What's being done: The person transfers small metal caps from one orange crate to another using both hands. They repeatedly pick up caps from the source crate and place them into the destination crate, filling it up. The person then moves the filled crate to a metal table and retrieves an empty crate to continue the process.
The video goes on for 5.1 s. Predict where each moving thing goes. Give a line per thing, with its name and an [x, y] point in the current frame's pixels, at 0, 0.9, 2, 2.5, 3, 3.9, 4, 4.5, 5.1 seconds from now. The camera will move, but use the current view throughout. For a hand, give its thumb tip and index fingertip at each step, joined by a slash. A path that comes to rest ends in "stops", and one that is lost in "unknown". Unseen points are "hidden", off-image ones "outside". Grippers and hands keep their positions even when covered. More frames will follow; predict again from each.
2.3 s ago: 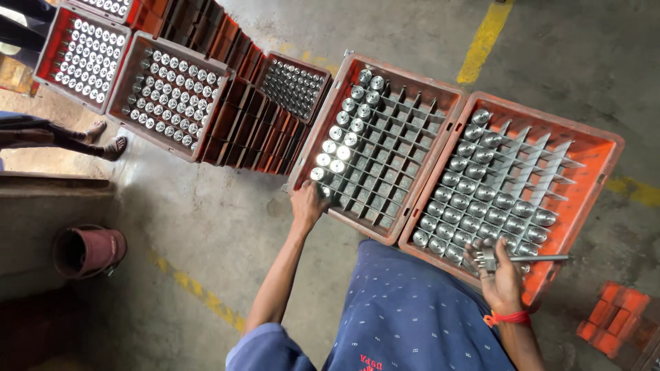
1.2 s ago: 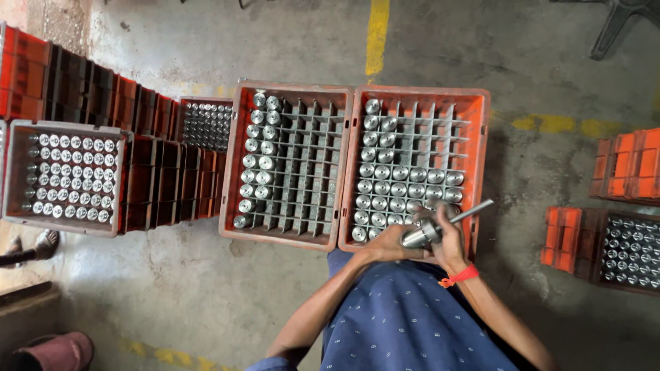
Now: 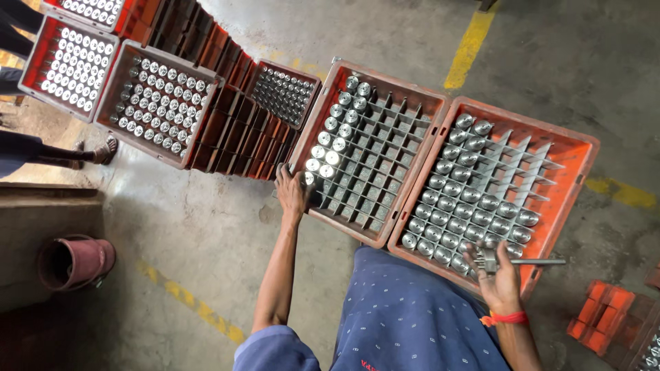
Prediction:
metal gear tool with long shaft: [497, 262] [493, 259] [527, 281] [500, 268] [495, 260] [522, 264] [513, 260] [538, 263] [532, 279]
shiny cylindrical metal cap: [307, 178] [460, 264] [485, 180] stops
shiny cylindrical metal cap: [298, 193] [298, 193] hidden [310, 195] [392, 194] [471, 259] [471, 262] [479, 250] [506, 187]
left hand: [313, 182]/[302, 170] [462, 280]/[462, 262] [320, 196]/[318, 174] [308, 189]/[297, 175] [402, 198]/[395, 200] [469, 273]/[471, 254] [469, 278]/[469, 259] [487, 267]/[481, 242] [433, 207]/[445, 190]
right hand: [505, 244]/[488, 247] [478, 241]/[478, 236] [548, 265]/[533, 266] [505, 251]/[491, 255] [493, 244]/[485, 242] [527, 246]/[512, 241] [521, 243]/[506, 238] [544, 245]/[538, 242] [559, 266]/[541, 262]

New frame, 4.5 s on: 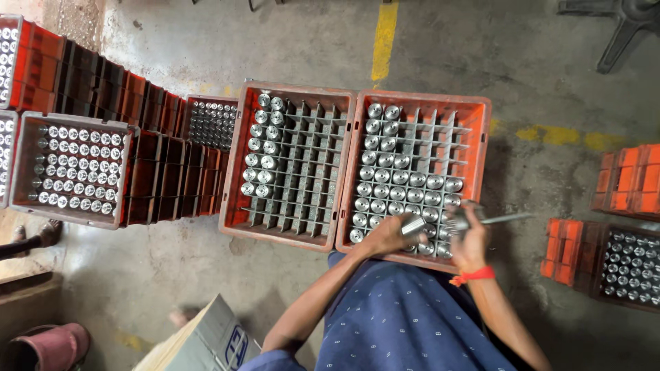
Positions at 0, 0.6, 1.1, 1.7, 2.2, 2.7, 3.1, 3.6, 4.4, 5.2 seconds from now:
metal gear tool with long shaft: [470, 223] [470, 238] [443, 232] [429, 222] [450, 231] [485, 241] [476, 239] [444, 240] [443, 232] [484, 242]
shiny cylindrical metal cap: [412, 227] [421, 162] stops
shiny cylindrical metal cap: [262, 191] [262, 191] [266, 190] [382, 232] [423, 246] [432, 164] [440, 164] stops
shiny cylindrical metal cap: [247, 189] [247, 189] [247, 189] [247, 189] [247, 189] [247, 189] [251, 186] [246, 190] [421, 246] [459, 167]
left hand: [426, 239]/[418, 218] [368, 197]/[373, 179] [273, 196]/[263, 181] [389, 237]/[381, 219] [432, 261]/[427, 238] [417, 177]/[439, 157] [279, 190]/[267, 175] [253, 199]/[248, 184] [429, 264]/[421, 249] [385, 178]/[386, 167]
right hand: [470, 205]/[465, 204] [489, 220]/[474, 221] [444, 218]/[432, 226] [417, 210]/[414, 207] [441, 218]/[438, 213] [482, 222]/[479, 217] [492, 220]/[477, 224] [438, 222]/[432, 224] [430, 220]/[429, 213] [500, 224]/[488, 226]

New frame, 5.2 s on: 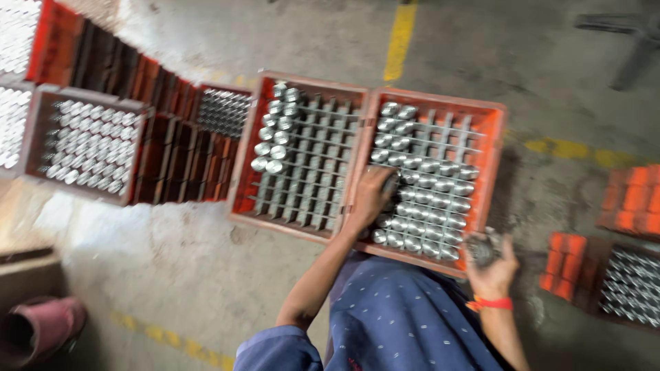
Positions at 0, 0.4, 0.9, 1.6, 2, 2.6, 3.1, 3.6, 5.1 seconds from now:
metal gear tool with long shaft: [485, 249] [459, 237] [431, 233] [454, 239] [498, 237] [489, 247] [445, 237] [431, 220] [474, 249]
shiny cylindrical metal cap: [274, 166] [278, 167] [336, 192] [429, 250] [424, 206] [418, 146] stops
shiny cylindrical metal cap: [259, 164] [259, 164] [259, 164] [259, 164] [259, 164] [259, 164] [260, 165] [386, 223] [436, 149]
left hand: [392, 179]/[394, 168] [283, 174]/[271, 157] [356, 199]/[352, 195] [432, 267]/[428, 251] [431, 219]/[423, 194] [334, 173]/[331, 157] [268, 169]/[254, 159] [389, 229]/[383, 214] [289, 156]/[278, 144]
right hand: [502, 232]/[491, 233] [461, 220]/[448, 227] [422, 220]/[419, 217] [440, 224]/[440, 221] [496, 220]/[498, 215] [511, 231]/[493, 230] [443, 221]/[435, 223] [420, 207]/[418, 203] [490, 228]/[476, 232]

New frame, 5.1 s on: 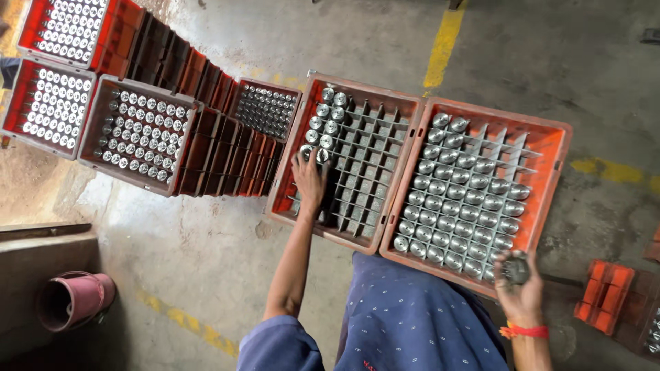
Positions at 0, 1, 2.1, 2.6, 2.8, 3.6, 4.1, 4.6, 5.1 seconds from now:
metal gear tool with long shaft: [516, 271] [480, 245] [515, 274] [493, 262] [480, 259] [493, 248] [537, 267] [513, 273] [487, 269]
shiny cylindrical metal cap: [323, 156] [450, 253] [507, 169] stops
shiny cylindrical metal cap: [306, 151] [306, 151] [306, 151] [307, 152] [311, 166] [464, 257] [519, 171] [529, 173] [529, 173]
left hand: [330, 159]/[319, 147] [450, 266]/[452, 245] [376, 162]/[373, 150] [315, 156]/[298, 143] [334, 172]/[324, 165] [465, 271]/[461, 252] [504, 181]/[527, 162] [347, 150]/[327, 126] [329, 151]/[317, 135]
right hand: [535, 251]/[519, 254] [468, 227]/[467, 223] [519, 255]/[520, 248] [491, 245]/[490, 238] [474, 244]/[474, 238] [484, 232]/[483, 227] [538, 247]/[538, 240] [513, 255]/[513, 248] [485, 251]/[484, 244]

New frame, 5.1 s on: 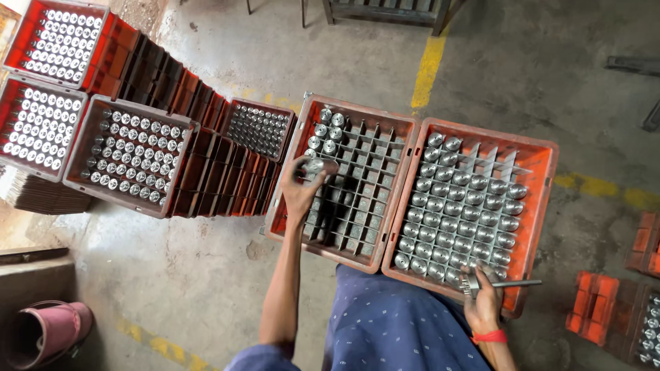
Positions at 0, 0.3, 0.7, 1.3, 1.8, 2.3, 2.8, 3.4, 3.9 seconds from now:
metal gear tool with long shaft: [481, 285] [466, 267] [473, 271] [540, 291] [519, 295] [471, 273] [461, 258] [502, 266] [514, 283]
shiny cylindrical metal cap: [321, 167] [381, 227] [450, 277] [448, 174] [465, 163] stops
shiny cylindrical metal cap: [309, 155] [309, 155] [309, 155] [309, 155] [309, 155] [312, 158] [401, 241] [451, 264] [466, 148]
left hand: [325, 172]/[313, 156] [398, 231]/[393, 226] [455, 291]/[451, 264] [443, 186]/[445, 162] [375, 169]/[367, 158] [318, 158]/[306, 145] [411, 246]/[405, 236] [458, 276]/[448, 255] [449, 155]/[452, 141]
right hand: [477, 267]/[476, 260] [457, 252]/[456, 246] [458, 254]/[457, 250] [541, 276]/[542, 269] [544, 282]/[526, 279] [471, 258]/[458, 261] [451, 245]/[448, 241] [492, 250]/[492, 246] [513, 265]/[512, 258]

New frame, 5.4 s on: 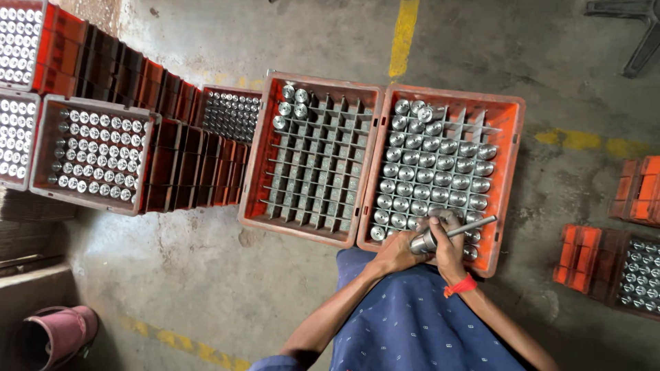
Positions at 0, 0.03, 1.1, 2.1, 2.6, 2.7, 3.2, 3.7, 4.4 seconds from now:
metal gear tool with long shaft: [445, 235] [446, 235] [484, 249] [444, 221] [466, 229] [493, 228] [502, 246] [476, 246] [447, 228]
shiny cylindrical metal cap: [422, 243] [424, 243] [453, 129] stops
shiny cylindrical metal cap: [279, 123] [279, 123] [279, 123] [394, 221] [433, 242] [433, 222] [448, 111] [460, 112] [460, 112]
shiny cylindrical metal cap: [300, 110] [300, 110] [300, 110] [300, 110] [300, 110] [300, 110] [300, 110] [303, 108] [359, 172]
left hand: [429, 258]/[426, 238] [431, 259]/[428, 239] [335, 124]/[313, 107] [403, 224]/[398, 214] [442, 257]/[437, 236] [444, 233]/[435, 208] [438, 130]/[443, 107] [315, 110]/[291, 93] [379, 178]/[375, 175]
right hand: [432, 218]/[431, 215] [433, 219]/[431, 216] [492, 231]/[487, 225] [437, 207]/[431, 204] [465, 213]/[458, 212] [498, 212]/[489, 206] [510, 229]/[497, 223] [482, 226]/[474, 220] [448, 211]/[438, 208]

